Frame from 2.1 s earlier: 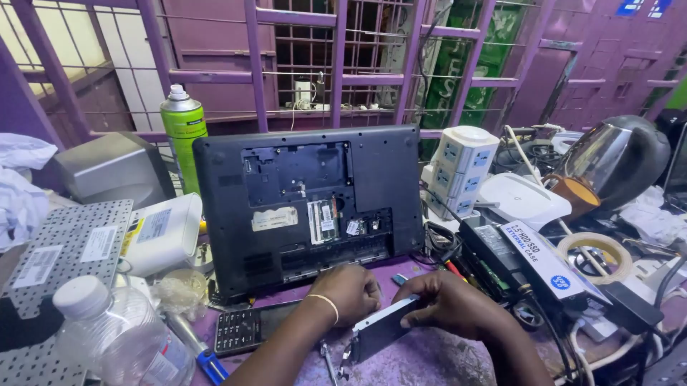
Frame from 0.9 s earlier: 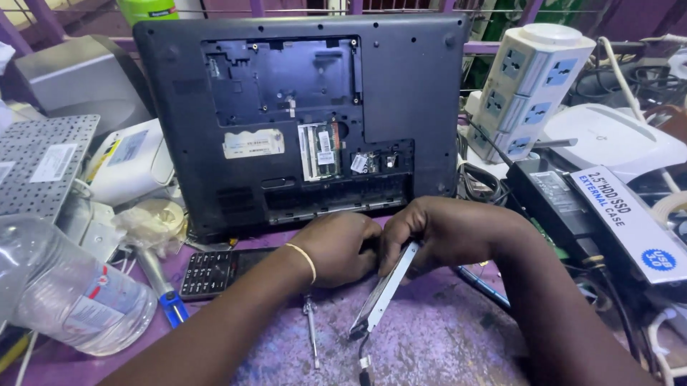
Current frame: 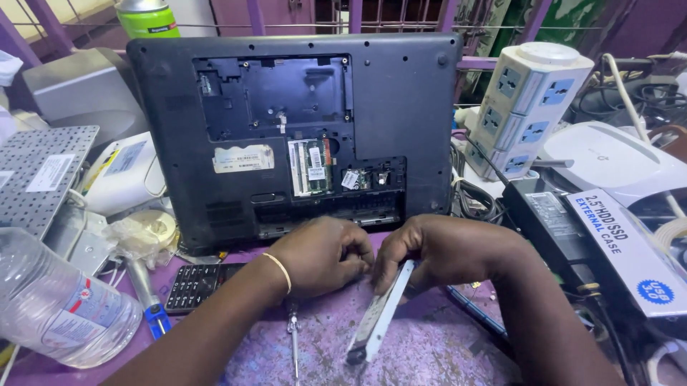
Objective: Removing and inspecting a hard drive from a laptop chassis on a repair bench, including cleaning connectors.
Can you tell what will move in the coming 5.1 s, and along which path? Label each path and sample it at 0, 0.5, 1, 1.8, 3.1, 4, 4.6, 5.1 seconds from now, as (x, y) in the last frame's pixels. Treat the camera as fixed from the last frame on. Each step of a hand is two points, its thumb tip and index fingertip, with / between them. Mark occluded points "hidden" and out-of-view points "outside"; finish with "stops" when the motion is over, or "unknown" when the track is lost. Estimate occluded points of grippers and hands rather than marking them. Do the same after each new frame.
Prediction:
2.5-inch hard drive with metal caddy: (381, 311) (383, 272) (333, 225) (338, 230) (282, 194) (289, 194) (285, 192) (282, 195)
long red-handled screwdriver: hidden hidden hidden (408, 180) (430, 300) (427, 314) (440, 311) (443, 314)
left hand: (362, 263)/(369, 266) (378, 216)/(383, 240) (352, 195)/(358, 209) (352, 203)/(357, 203) (299, 161)/(286, 174) (320, 171)/(291, 184) (316, 169)/(290, 174) (317, 174)/(287, 179)
right hand: (395, 306)/(375, 297) (397, 266)/(380, 253) (410, 177)/(396, 179) (400, 186)/(382, 178) (592, 346)/(573, 374) outside/(526, 358) (538, 344)/(533, 335) (517, 370)/(553, 351)

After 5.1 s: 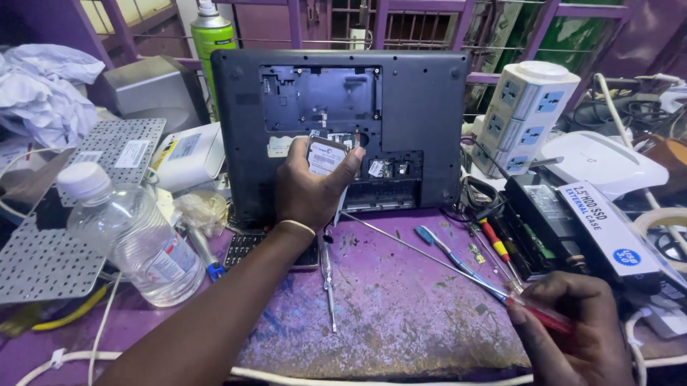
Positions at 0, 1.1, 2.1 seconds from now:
long red-handled screwdriver: (456, 270) (463, 253) (475, 263)
left hand: (358, 154)/(331, 159) (361, 148)/(332, 158) (373, 160)/(338, 162)
right hand: (516, 310)/(544, 294) (552, 278)/(556, 269) (544, 297)/(546, 284)

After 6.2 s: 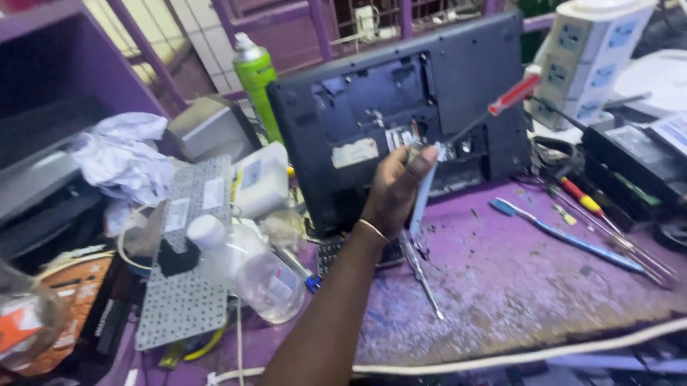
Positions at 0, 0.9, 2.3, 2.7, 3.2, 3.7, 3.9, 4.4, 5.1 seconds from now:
2.5-inch hard drive with metal caddy: (421, 188) (428, 192) (429, 203) (431, 199) (418, 185) (434, 193) (427, 191) (427, 191) (435, 194)
long red-handled screwdriver: (485, 114) (472, 118) (480, 145) (479, 147) (518, 129) (538, 120) (533, 126) (611, 194) (564, 256)
left hand: (433, 151)/(428, 166) (445, 153)/(435, 169) (448, 170)/(441, 181) (453, 164)/(442, 178) (434, 171)/(416, 157) (462, 196)/(431, 166) (454, 189)/(426, 164) (447, 180)/(428, 160) (462, 204)/(443, 164)
right hand: (646, 62)/(617, 74) (469, 119)/(451, 141) (486, 129)/(492, 117) (485, 132)/(490, 123) (567, 99)/(584, 95) (633, 92)/(639, 81) (624, 90)/(633, 82) (602, 90)/(583, 84) (468, 173)/(447, 180)

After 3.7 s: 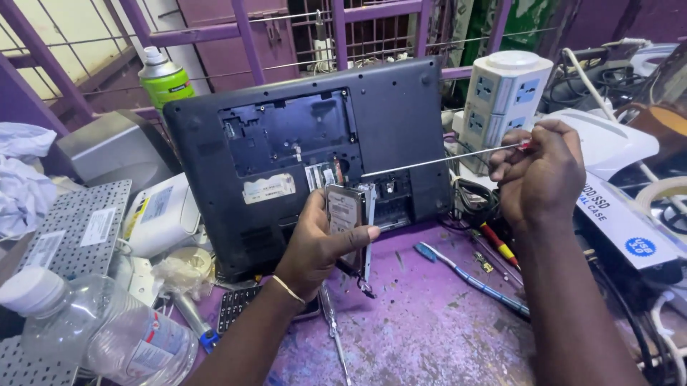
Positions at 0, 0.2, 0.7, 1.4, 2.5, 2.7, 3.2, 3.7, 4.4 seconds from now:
2.5-inch hard drive with metal caddy: (350, 227) (343, 225) (343, 225) (350, 229) (333, 233) (334, 235) (332, 237) (341, 233) (339, 226)
long red-handled screwdriver: (456, 158) (450, 163) (519, 235) (473, 304) (484, 292) (485, 292) (484, 296) (485, 269) hidden
left hand: (375, 233)/(351, 198) (367, 225)/(346, 196) (360, 214)/(348, 191) (375, 242)/(362, 197) (305, 198)/(338, 193) (310, 196)/(340, 197) (308, 195)/(334, 196) (317, 189)/(343, 201) (316, 190)/(339, 184)
right hand: (536, 137)/(540, 127) (527, 135)/(535, 128) (509, 133)/(493, 126) (382, 208)/(363, 214) (400, 196)/(395, 208) (399, 207)/(398, 212) (398, 217)/(396, 210) (410, 185)/(404, 191) (450, 206)/(449, 182)

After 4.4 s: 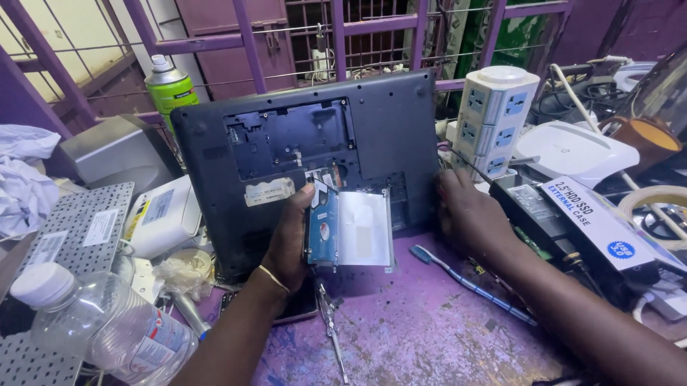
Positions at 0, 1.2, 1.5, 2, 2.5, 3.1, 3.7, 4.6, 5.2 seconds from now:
blue and white toothbrush: (472, 285) (456, 261) (475, 214) (492, 186) (383, 245) (350, 274) (375, 296) (373, 304) (385, 266)
left hand: (313, 191)/(335, 187) (301, 182)/(335, 178) (297, 183)/(334, 181) (293, 181)/(339, 178) (295, 181)/(341, 181) (278, 191)/(288, 180) (282, 182)/(321, 173) (276, 186)/(316, 176) (301, 215)/(287, 189)
right hand: (441, 209)/(440, 186) (461, 266)/(463, 269) (475, 209)/(474, 203) (488, 203)/(493, 189) (390, 280)/(388, 218) (367, 309)/(348, 278) (403, 333)/(365, 298) (398, 335)/(366, 303) (393, 300)/(381, 262)

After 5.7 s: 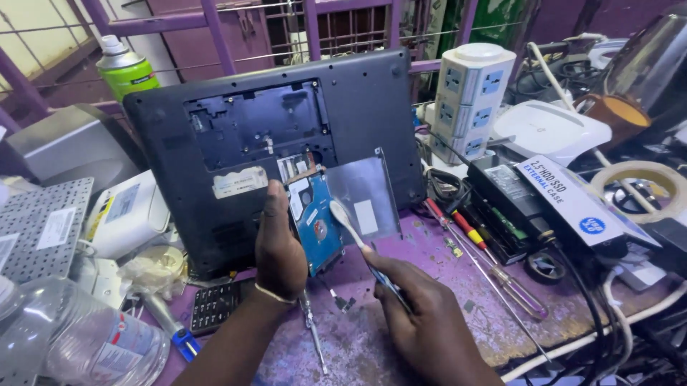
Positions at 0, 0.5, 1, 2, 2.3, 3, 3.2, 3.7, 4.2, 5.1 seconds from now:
2.5-inch hard drive with metal caddy: (326, 218) (323, 218) (341, 225) (334, 222) (332, 227) (324, 220) (325, 220) (313, 211) (322, 216) (343, 221)
blue and white toothbrush: (370, 257) (410, 285) (371, 245) (355, 235) (345, 253) (373, 310) (356, 262) (385, 278) (377, 281) (419, 240)
left hand: (292, 213)/(273, 191) (267, 200)/(274, 184) (292, 197)/(340, 173) (282, 191)/(329, 172) (280, 218)/(287, 189) (271, 204)/(276, 184) (283, 217)/(273, 193) (249, 195)/(266, 176) (267, 205)/(270, 184) (290, 194)/(305, 185)
right hand: (378, 292)/(365, 252) (430, 327)/(407, 284) (386, 286)/(371, 241) (367, 274)/(354, 227) (355, 289)/(338, 244) (416, 338)/(382, 307) (377, 301)/(349, 260) (401, 313)/(381, 280) (390, 321)/(372, 281) (424, 284)/(415, 237)

